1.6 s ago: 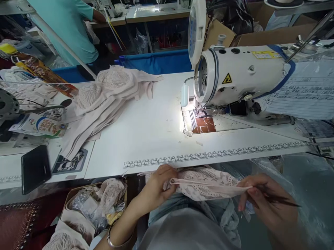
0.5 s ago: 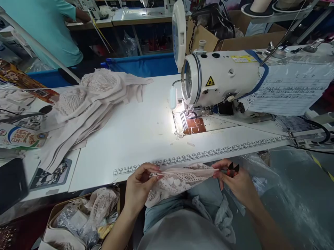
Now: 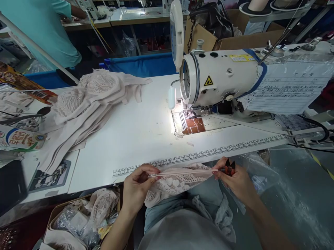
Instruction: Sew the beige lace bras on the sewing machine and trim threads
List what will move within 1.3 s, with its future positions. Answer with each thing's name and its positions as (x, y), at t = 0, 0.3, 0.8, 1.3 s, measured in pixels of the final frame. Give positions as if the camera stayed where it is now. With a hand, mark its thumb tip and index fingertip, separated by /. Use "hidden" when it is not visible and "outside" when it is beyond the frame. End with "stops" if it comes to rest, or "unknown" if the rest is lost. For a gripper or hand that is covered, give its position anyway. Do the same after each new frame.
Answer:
beige lace bra: (178, 181) (184, 181) (184, 185) (164, 204)
dark thread snips: (229, 167) (240, 170) (207, 194) (196, 208)
left hand: (157, 175)/(155, 172) (161, 176)/(157, 174) (177, 187)/(174, 183) (145, 231)/(142, 241)
right hand: (212, 167)/(214, 171) (218, 170)/(223, 176) (198, 181)/(195, 186) (197, 195)/(197, 205)

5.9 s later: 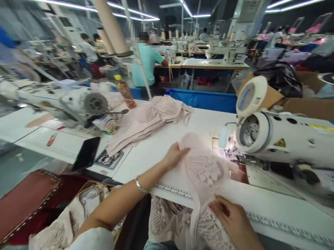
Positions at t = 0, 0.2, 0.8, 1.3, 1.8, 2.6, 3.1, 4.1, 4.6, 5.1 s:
beige lace bra: (205, 194) (212, 198) (238, 205) (235, 199) (236, 200) (236, 200) (235, 202) (236, 200) stops
dark thread snips: (222, 207) (228, 208) (236, 169) (239, 171) (235, 171) (231, 175) (234, 171) (230, 172) stops
left hand: (193, 148)/(189, 147) (184, 149)/(188, 140) (227, 188)/(229, 180) (229, 180)/(230, 171) (233, 187)/(226, 170) (230, 185)/(227, 172) (230, 185)/(229, 171) (230, 185)/(227, 173) (229, 183)/(229, 167) (229, 182)/(227, 166)
right hand: (212, 202)/(215, 216) (232, 210)/(217, 199) (237, 171)/(234, 172) (234, 167)/(236, 172) (235, 168)/(234, 171) (235, 170)/(228, 165) (233, 169)/(234, 171) (236, 171)/(229, 165) (236, 172)/(228, 163) (236, 171)/(228, 161)

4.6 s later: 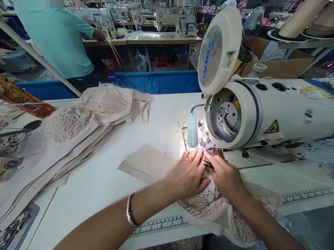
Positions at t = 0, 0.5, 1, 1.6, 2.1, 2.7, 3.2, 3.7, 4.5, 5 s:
beige lace bra: (220, 198) (220, 197) (220, 197) (211, 187) (212, 189) (210, 183) (210, 178) (210, 177) (212, 174) (212, 174)
dark thread snips: (208, 165) (208, 164) (214, 164) (205, 158) (224, 193) (217, 169) (217, 166) (217, 165) (230, 171) (229, 177)
left hand: (211, 179)/(206, 158) (210, 177)/(205, 158) (207, 183)/(211, 167) (196, 167)/(198, 169) (208, 184)/(201, 172) (212, 184)/(200, 177) (211, 185)/(201, 170) (210, 182)/(202, 162) stops
right hand: (215, 162)/(204, 153) (214, 161)/(204, 151) (216, 163)/(210, 155) (212, 156)/(204, 155) (220, 182)/(224, 193) (222, 168)/(205, 152) (222, 165)/(204, 151) (221, 163)/(204, 152) (233, 165)/(221, 161) (232, 162)/(213, 163)

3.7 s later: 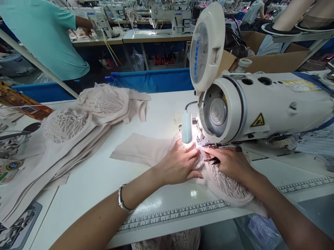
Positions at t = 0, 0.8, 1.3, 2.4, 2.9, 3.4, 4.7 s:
beige lace bra: (206, 172) (208, 169) (208, 169) (200, 157) (197, 153) (197, 153) (193, 153)
dark thread snips: (213, 160) (226, 166) (224, 171) (217, 159) (217, 159) hidden (213, 160)
left hand: (205, 177)/(198, 158) (206, 175)/(200, 158) (206, 175)/(199, 157) (193, 158)/(196, 156) (184, 149)/(193, 152) (207, 169)/(197, 155) (185, 150)/(195, 147)
right hand: (217, 158)/(200, 149) (228, 160)/(217, 156) (227, 157)/(209, 159) (222, 158)/(203, 148) (220, 157)/(206, 148) unknown

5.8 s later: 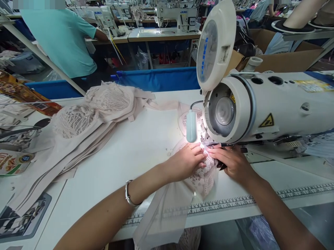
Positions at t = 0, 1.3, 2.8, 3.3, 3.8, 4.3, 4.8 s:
beige lace bra: (190, 149) (186, 143) (185, 140) (185, 139) (184, 137) (183, 136) (182, 133)
left hand: (207, 163)/(203, 163) (198, 158)/(203, 160) (202, 159)/(199, 162) (203, 159)/(202, 156) (199, 157)/(203, 159) (197, 154)/(197, 155) (200, 158)/(196, 153)
right hand: (225, 155)/(206, 154) (218, 157)/(206, 160) (223, 156)/(208, 157) (222, 156)/(206, 154) (221, 157)/(207, 158) (224, 158)/(205, 153) (225, 159)/(204, 155)

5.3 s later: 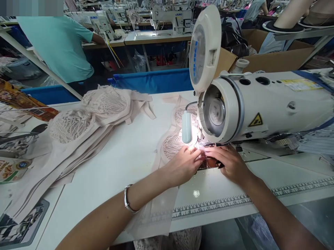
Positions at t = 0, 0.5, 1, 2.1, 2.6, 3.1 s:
beige lace bra: (178, 132) (176, 128) (171, 125) (170, 118) stops
beige lace bra: (86, 117) (86, 117) (86, 117) (33, 132) (187, 175) (185, 194)
left hand: (196, 161)/(202, 159) (192, 156)/(201, 153) (187, 148)/(196, 147) (16, 140)/(38, 136) (152, 174)/(150, 172) (174, 211)/(173, 219)

